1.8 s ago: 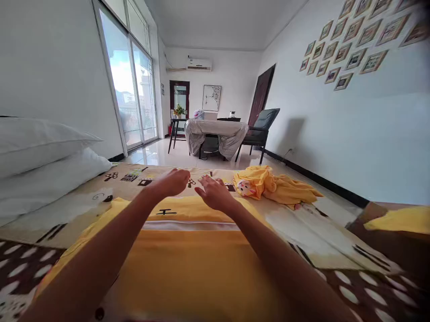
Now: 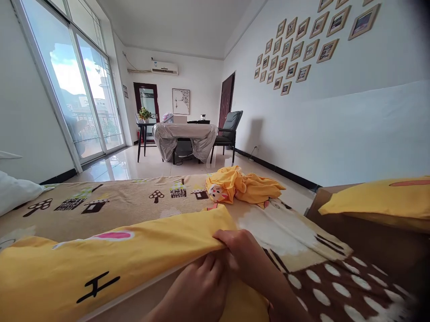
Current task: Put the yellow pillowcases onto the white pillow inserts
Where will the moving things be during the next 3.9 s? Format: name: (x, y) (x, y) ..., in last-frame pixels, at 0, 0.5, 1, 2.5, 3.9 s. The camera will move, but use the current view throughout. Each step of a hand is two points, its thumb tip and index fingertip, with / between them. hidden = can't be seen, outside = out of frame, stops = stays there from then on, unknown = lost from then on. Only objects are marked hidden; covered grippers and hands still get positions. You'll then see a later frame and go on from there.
yellow rabbit-print pillowcase: (114, 268) (122, 267) (117, 279) (120, 278) (116, 286)
white pillow insert: (144, 301) (131, 300) (119, 313) (109, 311) (107, 318)
left hand: (222, 285)/(231, 268) (221, 272)/(224, 242) (220, 271)/(218, 245) (218, 256)/(223, 237) (215, 239)/(221, 221)
right hand: (225, 247)/(215, 251) (226, 241)/(214, 229) (219, 242)/(204, 232) (224, 225)/(217, 218) (222, 229)/(213, 218)

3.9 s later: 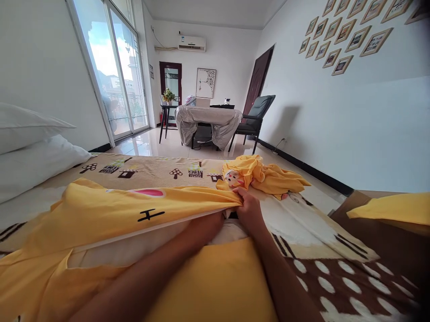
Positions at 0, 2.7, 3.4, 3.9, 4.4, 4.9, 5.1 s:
right hand: (236, 205)/(228, 195) (235, 206)/(229, 187) (244, 208)/(235, 191) (239, 208)/(231, 200) (241, 210)/(232, 207) (236, 208)/(231, 203) (234, 206)/(229, 201)

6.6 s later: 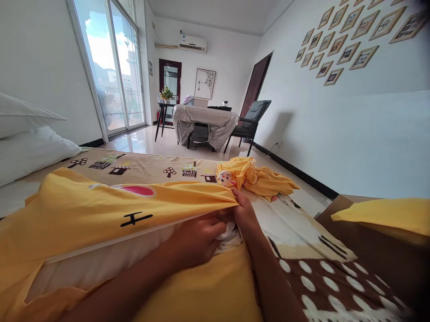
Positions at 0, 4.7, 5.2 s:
yellow rabbit-print pillowcase: (138, 226) (96, 268) (0, 267)
right hand: (221, 202)/(219, 194) (282, 134)/(287, 144) outside/(354, 26)

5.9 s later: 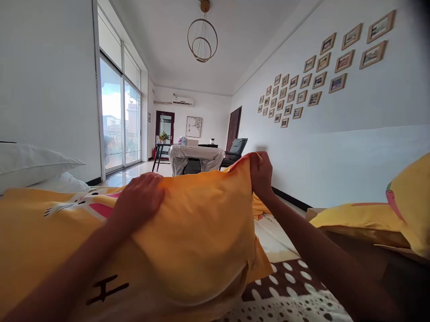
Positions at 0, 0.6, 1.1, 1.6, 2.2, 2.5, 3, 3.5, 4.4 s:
yellow rabbit-print pillowcase: (134, 246) (135, 234) (135, 229) (147, 250) (147, 246) (149, 249) (147, 243) (145, 249) (142, 243)
white pillow insert: (141, 302) (165, 290) (145, 281) hidden hidden hidden hidden hidden hidden
left hand: (166, 197)/(165, 194) (147, 177)/(138, 185) (154, 196)/(137, 202) (192, 197)/(197, 196) (225, 212)/(227, 212) (230, 203)/(227, 206) (207, 210)/(210, 213) (170, 214)/(166, 216) (163, 206)/(162, 208)
right hand: (251, 154)/(250, 160) (249, 158)/(246, 159) (248, 162)/(250, 168) (259, 166)/(257, 169) (265, 187)/(259, 184) (238, 202)/(236, 203) (232, 206)/(228, 205) (219, 195)/(216, 196) (196, 198)/(188, 196)

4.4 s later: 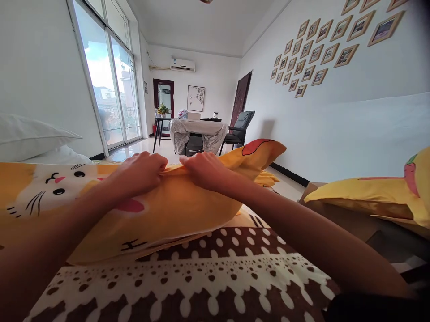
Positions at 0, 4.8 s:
yellow rabbit-print pillowcase: (138, 210) (102, 210)
left hand: (159, 176)/(158, 178) (183, 241)/(191, 234)
right hand: (194, 168)/(186, 167) (186, 220)/(184, 222)

